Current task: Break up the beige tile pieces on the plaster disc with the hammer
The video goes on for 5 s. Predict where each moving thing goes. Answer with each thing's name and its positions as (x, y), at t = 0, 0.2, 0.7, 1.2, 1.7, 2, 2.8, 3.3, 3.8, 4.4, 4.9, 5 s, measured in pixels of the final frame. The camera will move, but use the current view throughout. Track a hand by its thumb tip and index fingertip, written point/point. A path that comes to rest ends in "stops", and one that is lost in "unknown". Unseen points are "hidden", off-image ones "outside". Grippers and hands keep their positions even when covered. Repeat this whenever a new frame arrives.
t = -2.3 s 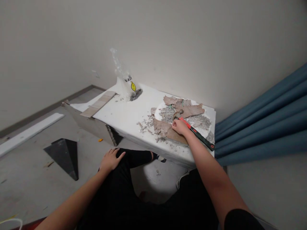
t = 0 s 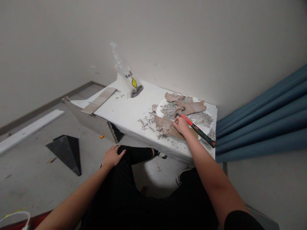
small metal nail: hidden hidden hidden hidden hidden hidden hidden (158, 133) (181, 114) (176, 123) stops
right hand: (175, 122)/(174, 122) (178, 117)/(176, 117) (164, 117)/(165, 112) (177, 124)/(175, 124) (176, 124)/(175, 124) (176, 124)/(175, 125) (176, 122)/(175, 123) (160, 136)/(161, 136) (178, 115)/(177, 116) (177, 124)/(176, 124) stops

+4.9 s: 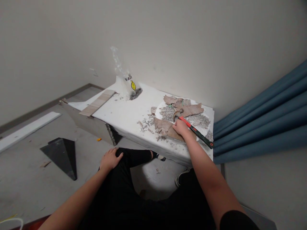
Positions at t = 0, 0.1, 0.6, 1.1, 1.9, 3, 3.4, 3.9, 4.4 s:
right hand: (174, 125)/(175, 126) (174, 125)/(175, 126) (175, 124)/(174, 124) (176, 124)/(174, 125) (162, 121)/(162, 118) (176, 126)/(176, 127) (175, 125)/(176, 126) stops

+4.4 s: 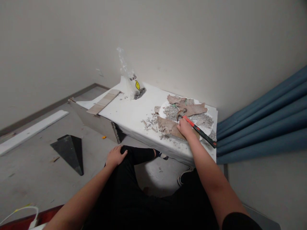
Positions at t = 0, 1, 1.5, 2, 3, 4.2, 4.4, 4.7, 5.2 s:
small metal nail: hidden (162, 131) (184, 123) (181, 125) (179, 125) hidden hidden hidden hidden
small metal nail: hidden hidden hidden hidden hidden hidden hidden (157, 138) (181, 123)
right hand: (180, 125)/(179, 123) (163, 129)/(165, 131) (184, 122)/(184, 122) (181, 125)/(181, 126) (181, 126)/(180, 127) (182, 122)/(181, 123) (181, 121)/(180, 122) (158, 137)/(158, 136) (183, 124)/(181, 125)

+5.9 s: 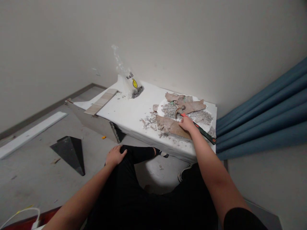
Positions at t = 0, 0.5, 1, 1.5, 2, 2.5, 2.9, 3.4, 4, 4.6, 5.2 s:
small metal nail: hidden hidden hidden hidden hidden hidden (156, 138) (183, 121) (181, 124) stops
right hand: (181, 123)/(180, 124) (179, 123)/(180, 125) (181, 122)/(180, 122) (182, 123)/(181, 121) (181, 123)/(180, 122) (182, 120)/(182, 117) (158, 134)/(158, 134) (183, 121)/(181, 121) (183, 124)/(182, 125) stops

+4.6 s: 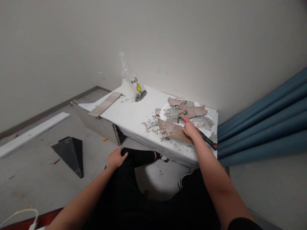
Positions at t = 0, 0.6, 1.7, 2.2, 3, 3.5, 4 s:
right hand: (184, 128)/(184, 129) (184, 128)/(184, 128) (183, 128)/(184, 128) (184, 127)/(184, 124) (162, 126)/(162, 124) (186, 129)/(184, 130) (186, 129)/(185, 130)

